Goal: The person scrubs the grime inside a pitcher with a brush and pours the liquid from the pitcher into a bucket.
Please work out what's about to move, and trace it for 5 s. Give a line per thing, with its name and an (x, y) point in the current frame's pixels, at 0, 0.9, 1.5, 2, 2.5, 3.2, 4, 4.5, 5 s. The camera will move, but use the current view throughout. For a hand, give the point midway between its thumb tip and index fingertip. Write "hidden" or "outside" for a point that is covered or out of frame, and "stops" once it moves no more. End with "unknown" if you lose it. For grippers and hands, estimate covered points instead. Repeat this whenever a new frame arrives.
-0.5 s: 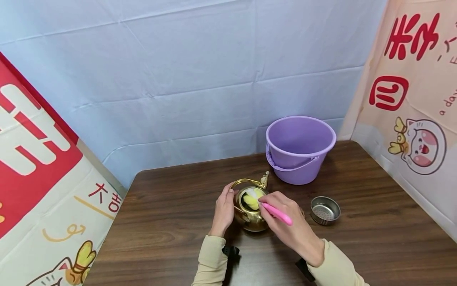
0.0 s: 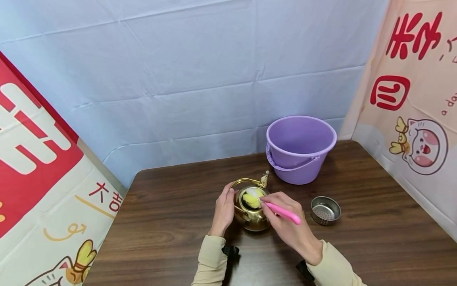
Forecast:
pink-handled sponge brush: (271, 207) (280, 199) (280, 188) (276, 178) (266, 170) (259, 172) (255, 182) (257, 190) (264, 199)
right hand: (266, 202) (274, 194) (278, 184) (275, 177) (266, 172) (260, 178) (258, 189) (264, 193) (268, 199)

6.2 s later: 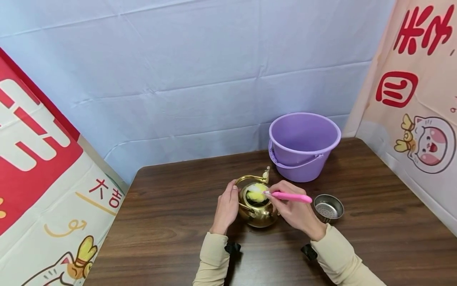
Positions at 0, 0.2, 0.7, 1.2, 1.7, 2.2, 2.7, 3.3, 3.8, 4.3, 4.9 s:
pink-handled sponge brush: (277, 195) (281, 192) (283, 186) (281, 182) (273, 171) (263, 166) (254, 170) (250, 180) (248, 183) (254, 191) (262, 187)
right hand: (272, 196) (275, 194) (277, 188) (276, 184) (270, 174) (262, 171) (255, 177) (254, 187) (254, 188) (256, 192) (262, 189)

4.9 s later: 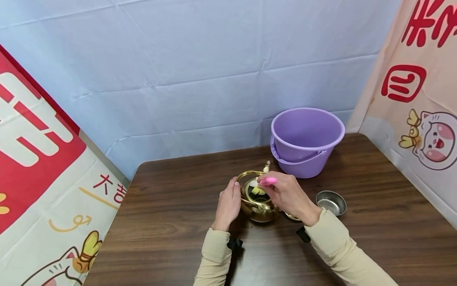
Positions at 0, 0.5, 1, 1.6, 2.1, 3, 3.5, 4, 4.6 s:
pink-handled sponge brush: (264, 184) (270, 179) (276, 175) (278, 173) (275, 171) (272, 175) (270, 176) (269, 179) (267, 184)
right hand: (264, 186) (268, 182) (271, 177) (273, 176) (271, 176) (269, 182) (269, 184) stops

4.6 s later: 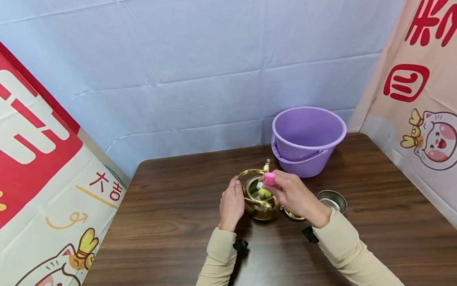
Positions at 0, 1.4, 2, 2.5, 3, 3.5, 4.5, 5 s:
pink-handled sponge brush: (268, 183) (272, 188) (277, 186) (284, 181) (287, 177) (285, 172) (272, 158) (265, 159)
right hand: (268, 186) (271, 188) (273, 186) (277, 182) (281, 177) (280, 174) (269, 163) (264, 165)

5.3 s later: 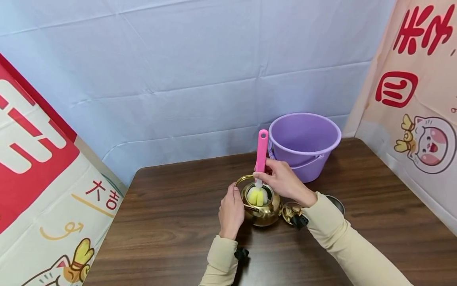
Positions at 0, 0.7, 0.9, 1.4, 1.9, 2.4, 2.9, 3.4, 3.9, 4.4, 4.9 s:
pink-handled sponge brush: (260, 167) (256, 170) (255, 171) (252, 175) (250, 178) (249, 181) (251, 190) (259, 194) (267, 196) (272, 197) (276, 194)
right hand: (260, 174) (257, 177) (257, 179) (256, 184) (255, 186) (258, 186) (257, 192) (266, 193) (270, 194) stops

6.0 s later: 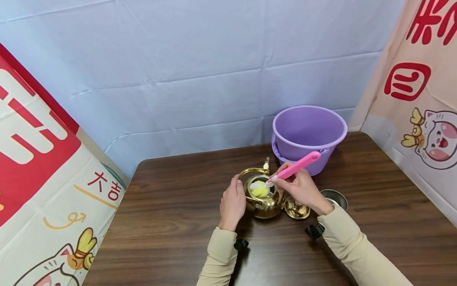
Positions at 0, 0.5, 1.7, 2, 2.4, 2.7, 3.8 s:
pink-handled sponge brush: (283, 174) (283, 167) (269, 164) (268, 164) (267, 168) (265, 171) (267, 184)
right hand: (279, 179) (278, 172) (267, 171) (268, 173) (267, 176) (266, 178) (271, 186)

